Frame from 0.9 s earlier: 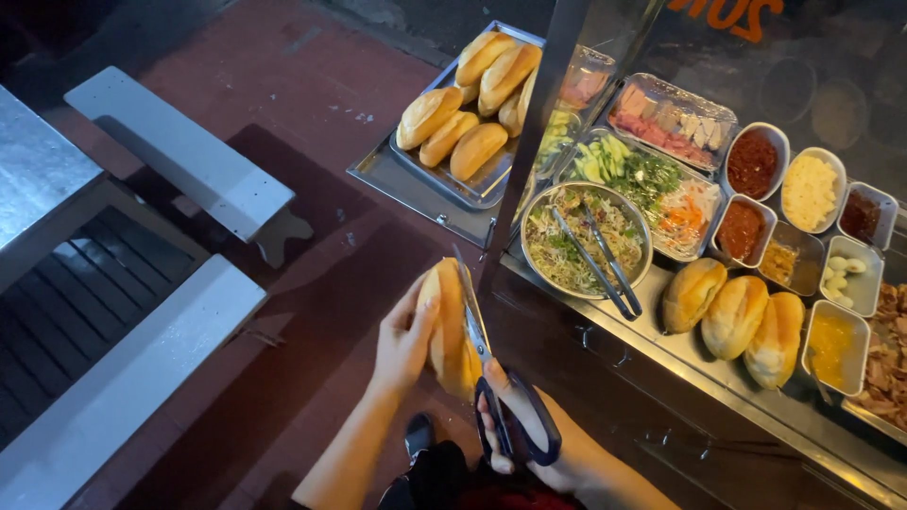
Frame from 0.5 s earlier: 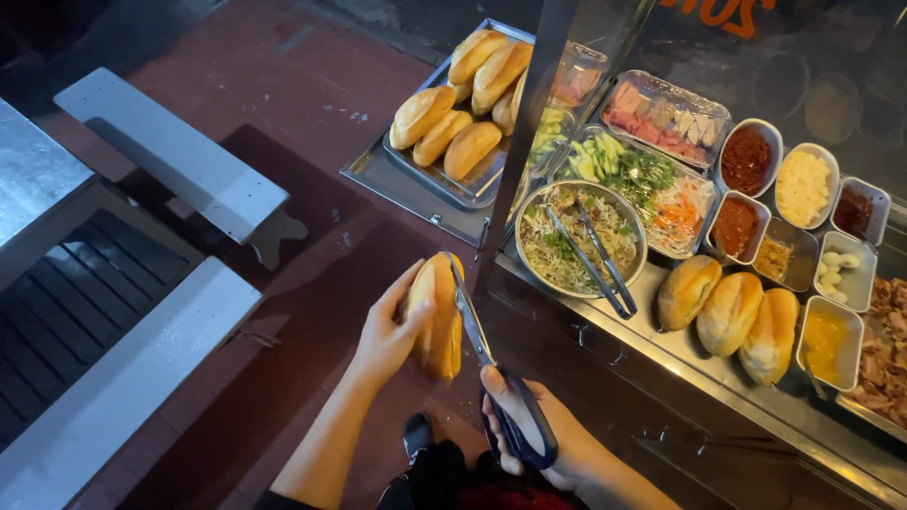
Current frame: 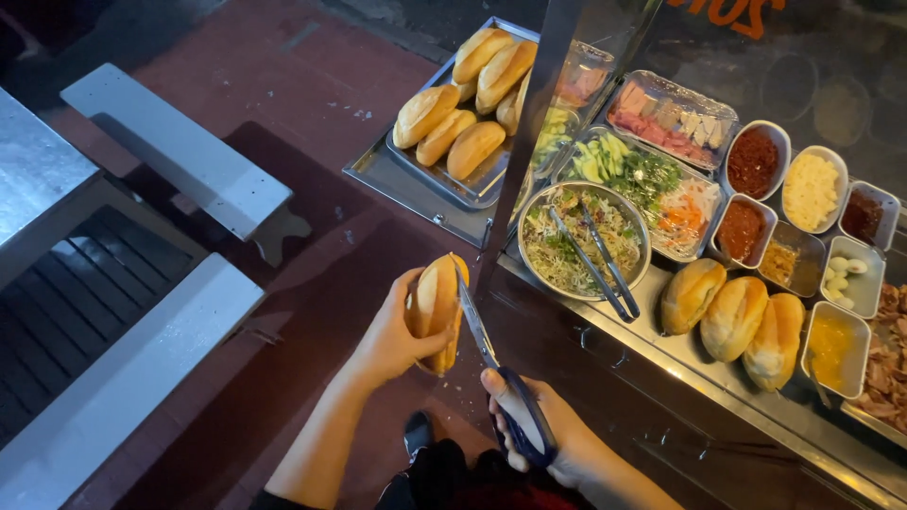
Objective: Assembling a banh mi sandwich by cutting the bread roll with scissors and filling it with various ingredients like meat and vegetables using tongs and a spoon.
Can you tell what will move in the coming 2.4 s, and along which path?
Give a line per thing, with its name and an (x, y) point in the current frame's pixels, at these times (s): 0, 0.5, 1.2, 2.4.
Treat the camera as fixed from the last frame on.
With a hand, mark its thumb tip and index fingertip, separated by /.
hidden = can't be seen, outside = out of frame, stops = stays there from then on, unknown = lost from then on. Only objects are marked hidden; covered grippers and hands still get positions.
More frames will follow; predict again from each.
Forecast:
golden bread roll: (437, 312) (432, 312) (424, 291) (434, 299)
dark-handled kitchen scissors: (499, 378) (503, 382) (509, 431) (508, 398)
left hand: (452, 335)/(426, 272) (441, 328)/(415, 274) (428, 306)/(396, 266) (447, 336)/(420, 265)
right hand: (484, 370)/(495, 413) (491, 380)/(500, 419) (494, 435)/(513, 457) (498, 410)/(496, 425)

